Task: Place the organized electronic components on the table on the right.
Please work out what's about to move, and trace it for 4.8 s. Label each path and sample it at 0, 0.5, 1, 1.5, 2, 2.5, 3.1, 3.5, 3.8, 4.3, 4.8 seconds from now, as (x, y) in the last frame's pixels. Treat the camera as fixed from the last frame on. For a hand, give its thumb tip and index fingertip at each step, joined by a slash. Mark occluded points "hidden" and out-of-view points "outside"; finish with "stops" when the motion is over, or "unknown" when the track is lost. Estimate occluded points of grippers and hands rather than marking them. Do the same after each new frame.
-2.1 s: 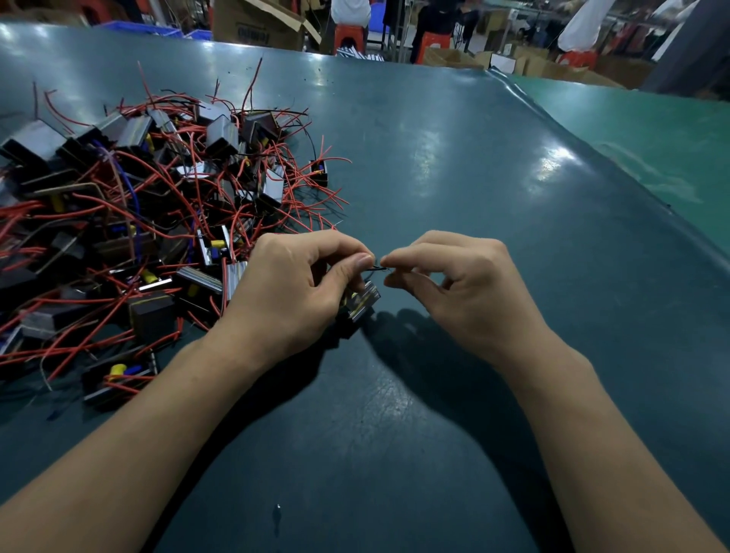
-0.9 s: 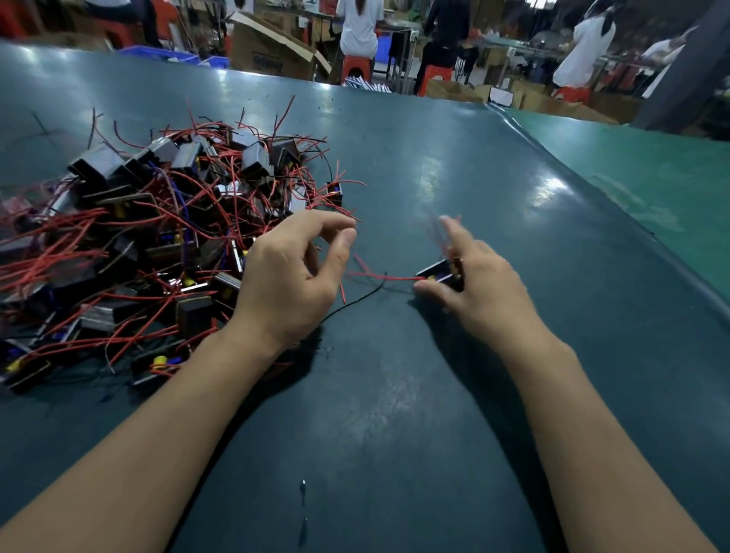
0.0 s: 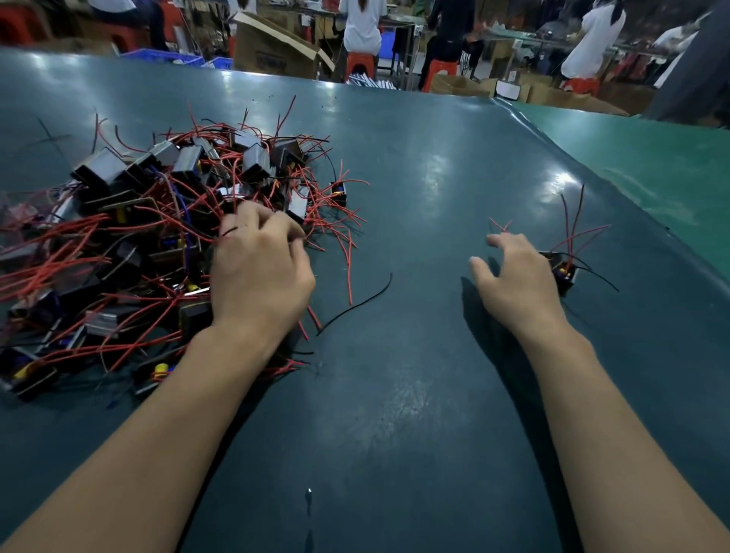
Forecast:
black module with yellow part and red wires: (298, 203) (305, 207) (330, 210) (471, 282) (418, 305) (430, 315) (420, 319) (437, 307) (423, 308) (423, 308) (405, 309)
black module with blue and brown wires: hidden hidden hidden hidden hidden (256, 200) (294, 193) (442, 260) (420, 287) (492, 264) (441, 335)
left hand: (293, 239)/(289, 228) (305, 229)/(287, 222) (304, 217)/(303, 215) (279, 233)/(247, 203) (286, 212)/(252, 203) (264, 203)/(242, 168) (299, 200)/(275, 163) (425, 284)/(439, 280) (401, 292)/(417, 281) (372, 288)/(366, 291) (377, 264)/(384, 269)
right hand: (475, 257)/(489, 239) (411, 273)/(410, 277) (398, 248)/(396, 254) (453, 252)/(465, 229) (420, 266)/(427, 282) (433, 266)/(441, 247) (420, 287)/(424, 274) (437, 262)/(442, 259) (421, 255)/(409, 260) (485, 227)/(486, 220) (425, 283)/(418, 268)

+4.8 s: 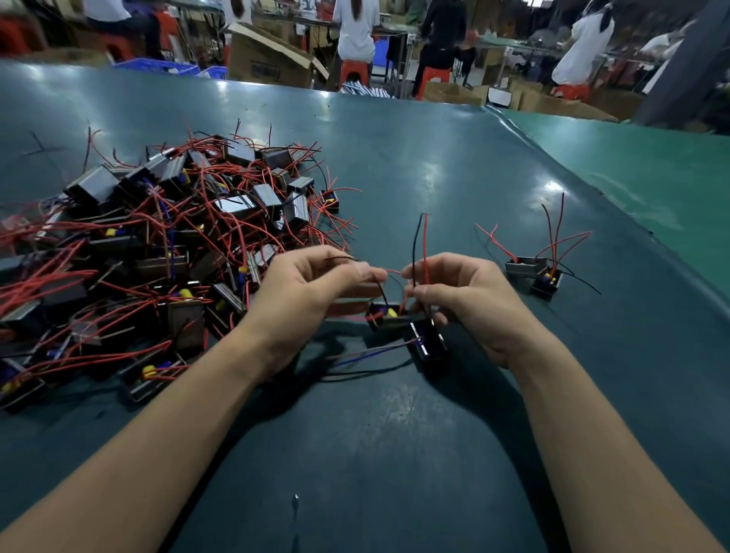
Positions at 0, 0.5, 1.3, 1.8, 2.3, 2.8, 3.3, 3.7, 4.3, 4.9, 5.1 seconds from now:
black module with yellow part and red wires: (388, 317) (397, 330) (381, 344) (369, 342) (366, 344) (355, 340) (355, 346) (353, 341) stops
black module with blue and brown wires: (427, 341) (428, 356) (396, 387) (378, 383) (374, 384) (363, 377) stops
left hand: (362, 272)/(369, 277) (378, 315)/(395, 296) (395, 299)/(412, 287) (386, 292)/(404, 290) (387, 296)/(405, 292) (379, 293)/(395, 285) (378, 302)/(396, 300) (388, 295)/(402, 290) (377, 293)/(392, 287) (388, 297)/(399, 298) (384, 297)/(399, 296)
right hand: (410, 290)/(403, 276) (392, 278)/(390, 276) (411, 262)/(403, 256) (422, 256)/(419, 258) (420, 261)/(421, 277) (430, 245)/(430, 261) (424, 274)/(436, 280) (431, 256)/(429, 265) (437, 248)/(435, 260) (420, 273)/(424, 271) (424, 272)/(436, 267)

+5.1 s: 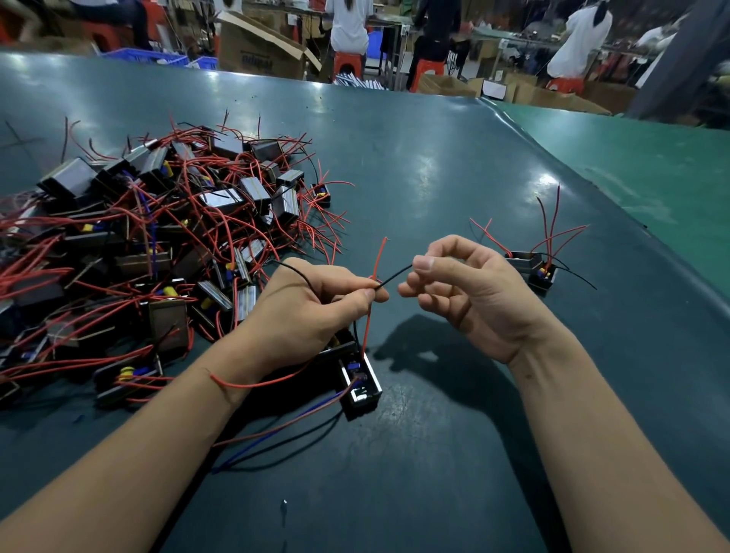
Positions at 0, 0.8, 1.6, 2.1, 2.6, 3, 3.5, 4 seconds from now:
black module with yellow part and red wires: (340, 341) (341, 345) (346, 347) (340, 341) (339, 339) (339, 340) (334, 347) (322, 356)
black module with blue and brown wires: (359, 380) (359, 385) (358, 384) (339, 384) (342, 384) (340, 389) (338, 395) (344, 415)
left hand: (376, 293)/(392, 293) (371, 294)/(386, 294) (371, 299)/(382, 297) (379, 282)/(384, 299) (377, 275)/(382, 293) (376, 271)/(375, 277) (373, 275)/(375, 277) (369, 282)/(372, 277)
right hand: (417, 268)/(429, 263) (413, 252)/(427, 262) (387, 246)/(392, 246) (430, 224)/(424, 244) (398, 259)/(402, 255) (386, 266)/(385, 263) (398, 258)/(399, 264) (387, 269)/(385, 272)

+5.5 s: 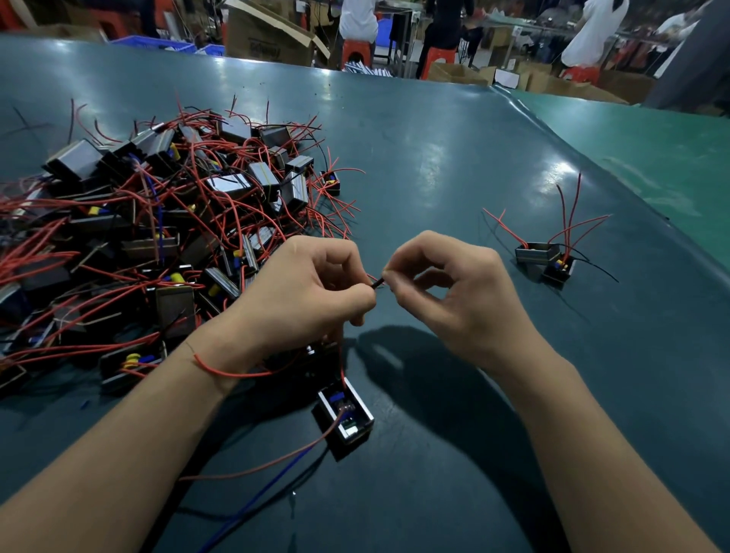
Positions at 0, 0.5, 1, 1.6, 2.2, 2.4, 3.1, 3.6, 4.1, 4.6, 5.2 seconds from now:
black module with yellow part and red wires: (308, 353) (306, 360) (312, 354) hidden hidden hidden hidden hidden hidden (339, 342) (339, 342)
black module with blue and brown wires: (344, 410) (314, 413) (315, 409) (324, 404) (322, 408) (322, 410) (332, 398) (332, 395) (335, 402) (348, 393) (379, 373)
left hand: (366, 295)/(361, 299) (363, 308)/(357, 317) (364, 303)/(360, 311) (371, 299)/(365, 307) (373, 301)/(368, 306) (370, 300)/(369, 306) (368, 283)/(363, 292) (366, 275)/(365, 283) (378, 284)/(375, 290) (336, 231)/(358, 235) (354, 306)/(321, 309)
right hand: (389, 276)/(392, 276) (384, 296)/(385, 295) (386, 285)/(385, 291) (382, 278)/(398, 307) (394, 285)/(383, 276) (394, 288)/(385, 287) (384, 265)/(385, 300) (400, 265)/(393, 243) (391, 266)/(400, 295) (407, 251)/(416, 277) (374, 316)/(379, 328)

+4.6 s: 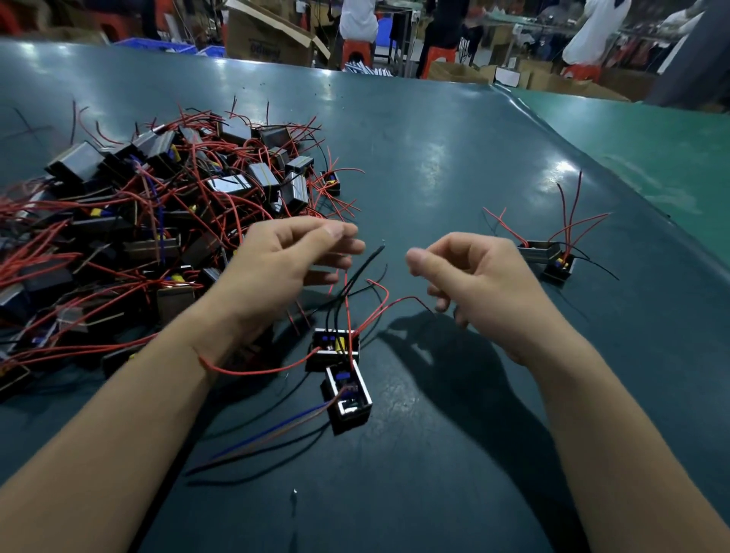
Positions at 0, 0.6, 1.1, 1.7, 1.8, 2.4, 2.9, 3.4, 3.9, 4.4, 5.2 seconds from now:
black module with yellow part and red wires: (335, 344) (335, 344) (344, 322) (361, 315) (361, 320) (361, 320) (353, 324) (353, 334) hidden hidden hidden
black module with blue and brown wires: (348, 391) (379, 372) (399, 349) (404, 343) (409, 343) (395, 355) (395, 356) (395, 355) (405, 365) (404, 367) (402, 375)
left hand: (336, 231)/(357, 235) (354, 305)/(321, 308) (309, 314)/(324, 316) (370, 260)/(381, 257) (378, 264)/(390, 250) (389, 260)/(389, 259) (383, 270)/(384, 269) (383, 275)/(382, 271) (385, 280)/(385, 282) (380, 279)/(379, 280) (380, 291)/(378, 292)
right hand: (406, 250)/(415, 276) (374, 315)/(379, 327) (391, 261)/(396, 269) (414, 249)/(410, 230) (411, 245)/(411, 231) (409, 232)/(402, 234) (414, 276)/(419, 286) (454, 226)/(464, 244) (433, 255)/(427, 251) (412, 258)/(414, 267) (398, 265)/(406, 270)

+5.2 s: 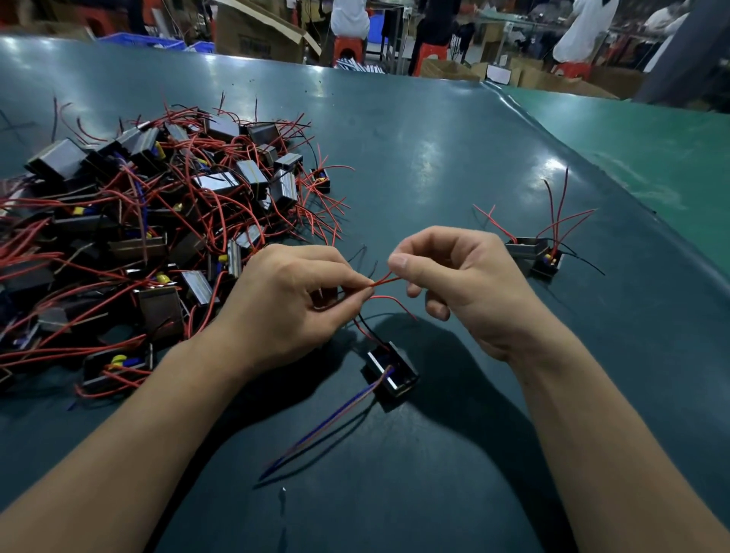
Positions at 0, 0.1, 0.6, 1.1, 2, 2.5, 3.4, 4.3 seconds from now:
black module with blue and brown wires: (391, 371) (392, 372) (392, 369) (391, 387) (391, 387) (380, 390) (368, 397) (359, 391)
left hand: (369, 288)/(367, 288) (368, 287)/(366, 289) (365, 280)/(372, 263) (374, 277)/(378, 274) (366, 275)/(369, 271) (372, 275)/(365, 273) (366, 270)/(369, 270) (368, 270)/(374, 268)
right hand: (387, 262)/(395, 267) (396, 251)/(405, 255) (396, 259)/(398, 255) (395, 253)/(396, 260) (394, 260)/(395, 261) (386, 264)/(387, 262) (384, 257)/(386, 254) (381, 264)/(384, 280)

